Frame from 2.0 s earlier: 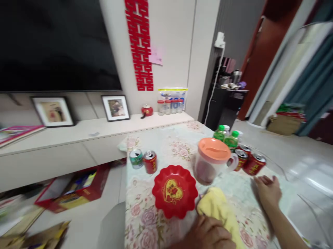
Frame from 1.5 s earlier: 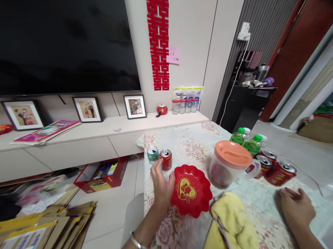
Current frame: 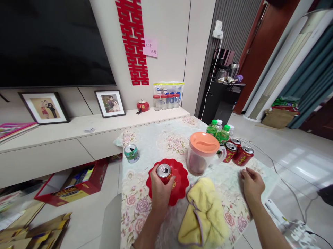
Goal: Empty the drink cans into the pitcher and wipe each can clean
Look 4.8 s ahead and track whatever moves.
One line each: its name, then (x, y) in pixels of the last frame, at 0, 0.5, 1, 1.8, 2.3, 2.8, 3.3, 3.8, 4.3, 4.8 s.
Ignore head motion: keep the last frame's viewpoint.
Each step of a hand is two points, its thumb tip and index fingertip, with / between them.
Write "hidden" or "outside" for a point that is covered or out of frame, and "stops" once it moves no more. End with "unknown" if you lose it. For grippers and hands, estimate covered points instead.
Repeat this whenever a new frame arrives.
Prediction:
red drink can: (165, 175) (166, 173) (169, 170) (167, 170) (169, 169) stops
clear pitcher with orange lid: (201, 154) (201, 154) (201, 153) (199, 157) (192, 165) (188, 165) (183, 165) (181, 165) (179, 164) (178, 164)
right hand: (242, 167)/(245, 167) (226, 162)/(225, 156) (222, 149)/(219, 147) (217, 139)/(222, 146) (205, 148)/(213, 155) (199, 149)/(208, 155) (194, 150)/(210, 154) (192, 150)/(206, 153) (190, 149)/(203, 152) (189, 149)/(203, 151)

